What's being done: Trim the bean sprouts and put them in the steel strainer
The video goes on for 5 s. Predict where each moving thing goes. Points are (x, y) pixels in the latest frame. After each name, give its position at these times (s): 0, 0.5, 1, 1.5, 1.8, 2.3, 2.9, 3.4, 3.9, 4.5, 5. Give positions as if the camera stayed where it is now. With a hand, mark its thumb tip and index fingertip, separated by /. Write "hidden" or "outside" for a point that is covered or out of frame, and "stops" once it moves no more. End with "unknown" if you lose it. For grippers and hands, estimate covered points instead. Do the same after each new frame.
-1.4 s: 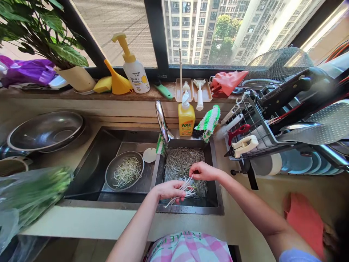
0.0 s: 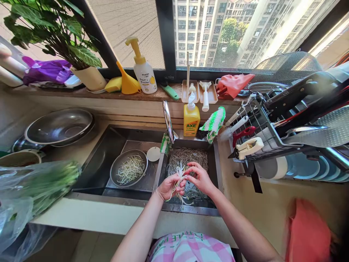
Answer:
left hand: (181, 178)/(186, 177) (183, 178)/(185, 178) (185, 175)/(186, 177) (186, 176)/(185, 176) (186, 176)/(187, 177) (186, 177)/(187, 178) (186, 175)/(186, 175) (186, 174)/(186, 176) (189, 184)/(189, 186) (180, 171)/(182, 169) (182, 171)/(182, 169)
right hand: (187, 177)/(186, 175) (188, 177)/(184, 177) (190, 173)/(187, 173) (194, 166)/(192, 166) (191, 175)/(188, 172) (191, 171)/(190, 172) (193, 172)/(193, 170) (195, 172)/(193, 175) (190, 165)/(187, 166) (196, 167)/(196, 166) (185, 180)/(186, 183)

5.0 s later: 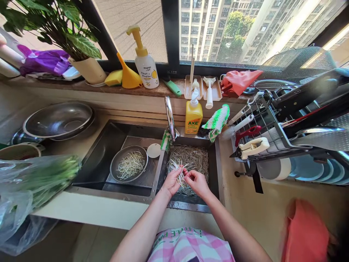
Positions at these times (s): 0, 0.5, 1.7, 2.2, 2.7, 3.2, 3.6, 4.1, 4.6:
left hand: (183, 169)/(183, 167) (182, 168)/(182, 166) (180, 164)/(183, 163) (182, 165)/(183, 163) (183, 166)/(183, 162) (181, 166)/(183, 162) (182, 170)/(181, 160) (183, 167)/(183, 163) (176, 164)/(177, 159)
right hand: (185, 178)/(186, 181) (196, 170)/(199, 173) (187, 179)/(186, 178) (191, 175)/(190, 178) (189, 176)/(186, 176) (190, 177)/(189, 177) (195, 171)/(195, 171) (185, 174)/(185, 174) (191, 177)/(187, 180)

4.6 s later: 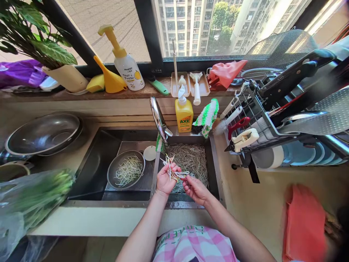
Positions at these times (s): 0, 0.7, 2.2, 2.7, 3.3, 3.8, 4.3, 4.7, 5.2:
left hand: (170, 165)/(171, 160) (182, 169)/(182, 164) (174, 165)/(172, 160) (166, 161)/(174, 159) (184, 171)/(183, 166) (185, 171)/(183, 167) (175, 164)/(175, 162) (167, 163)/(168, 163) (170, 165)/(169, 159)
right hand: (187, 176)/(183, 180) (180, 176)/(185, 177) (187, 178)/(186, 178) (186, 189)/(186, 189) (183, 177)/(186, 180) (184, 177)/(186, 180) (189, 172)/(191, 173) (185, 183)/(184, 183) (185, 182)/(186, 183)

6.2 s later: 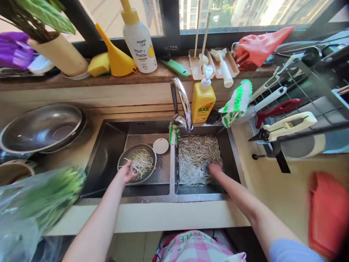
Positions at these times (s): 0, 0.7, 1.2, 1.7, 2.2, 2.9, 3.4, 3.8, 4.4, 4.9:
bunch of bean sprouts: hidden hidden hidden (205, 157) (198, 164) (196, 161) (198, 162) (200, 162) (204, 162) (205, 161)
left hand: (134, 163)/(137, 162) (154, 178)/(156, 174) (190, 176)/(191, 174) (201, 171)/(198, 168) (200, 160)/(203, 158) (203, 162)/(203, 159) (205, 164)/(204, 160) (206, 161)/(207, 159) (210, 164)/(212, 166) (212, 164)/(211, 165)
right hand: (210, 167)/(209, 168) (193, 159)/(194, 156) (200, 157)/(201, 158) (208, 162)/(207, 164) (211, 173)/(207, 168) (214, 165)/(213, 163) (216, 160)/(214, 160) (211, 171)/(208, 169) (214, 161)/(211, 161) (216, 156)/(215, 158)

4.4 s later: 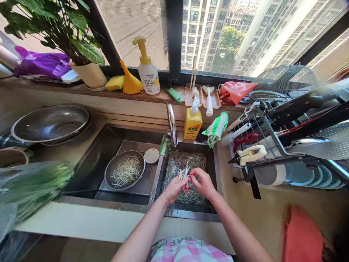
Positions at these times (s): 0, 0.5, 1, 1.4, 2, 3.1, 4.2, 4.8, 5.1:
right hand: (193, 176)/(190, 176) (195, 171)/(194, 173) (191, 176)/(191, 179) (200, 168)/(200, 168) (199, 167)/(196, 169) (193, 163)/(193, 164) (190, 174)/(190, 176) (193, 174)/(192, 175) (191, 177)/(189, 179)

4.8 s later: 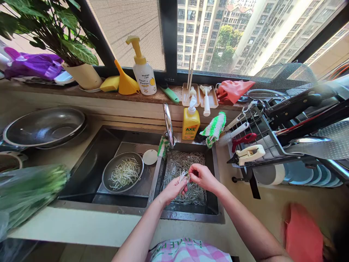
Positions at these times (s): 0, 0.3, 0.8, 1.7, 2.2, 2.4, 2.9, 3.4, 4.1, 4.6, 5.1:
bunch of bean sprouts: (184, 178) (185, 181) (184, 184) (183, 184) (183, 180) (184, 180) (185, 183) (186, 184) (179, 178) stops
left hand: (189, 180)/(189, 185) (190, 181)/(190, 187) (187, 180)/(193, 188) (186, 178)/(189, 185) (189, 181)/(189, 186) (190, 181)/(190, 186) (192, 187)/(190, 191) (190, 187)/(193, 189) (181, 177)/(183, 174) (183, 176)/(183, 174) (170, 169)/(171, 165)
right hand: (191, 175)/(190, 177) (189, 179)/(188, 180) (189, 179)/(188, 182) (192, 177)/(190, 178) (191, 179)/(190, 180) (190, 177)/(189, 178) (190, 175)/(187, 175) (191, 162)/(190, 162) (194, 183)/(193, 184) (188, 185)/(187, 186) (198, 182)/(197, 181)

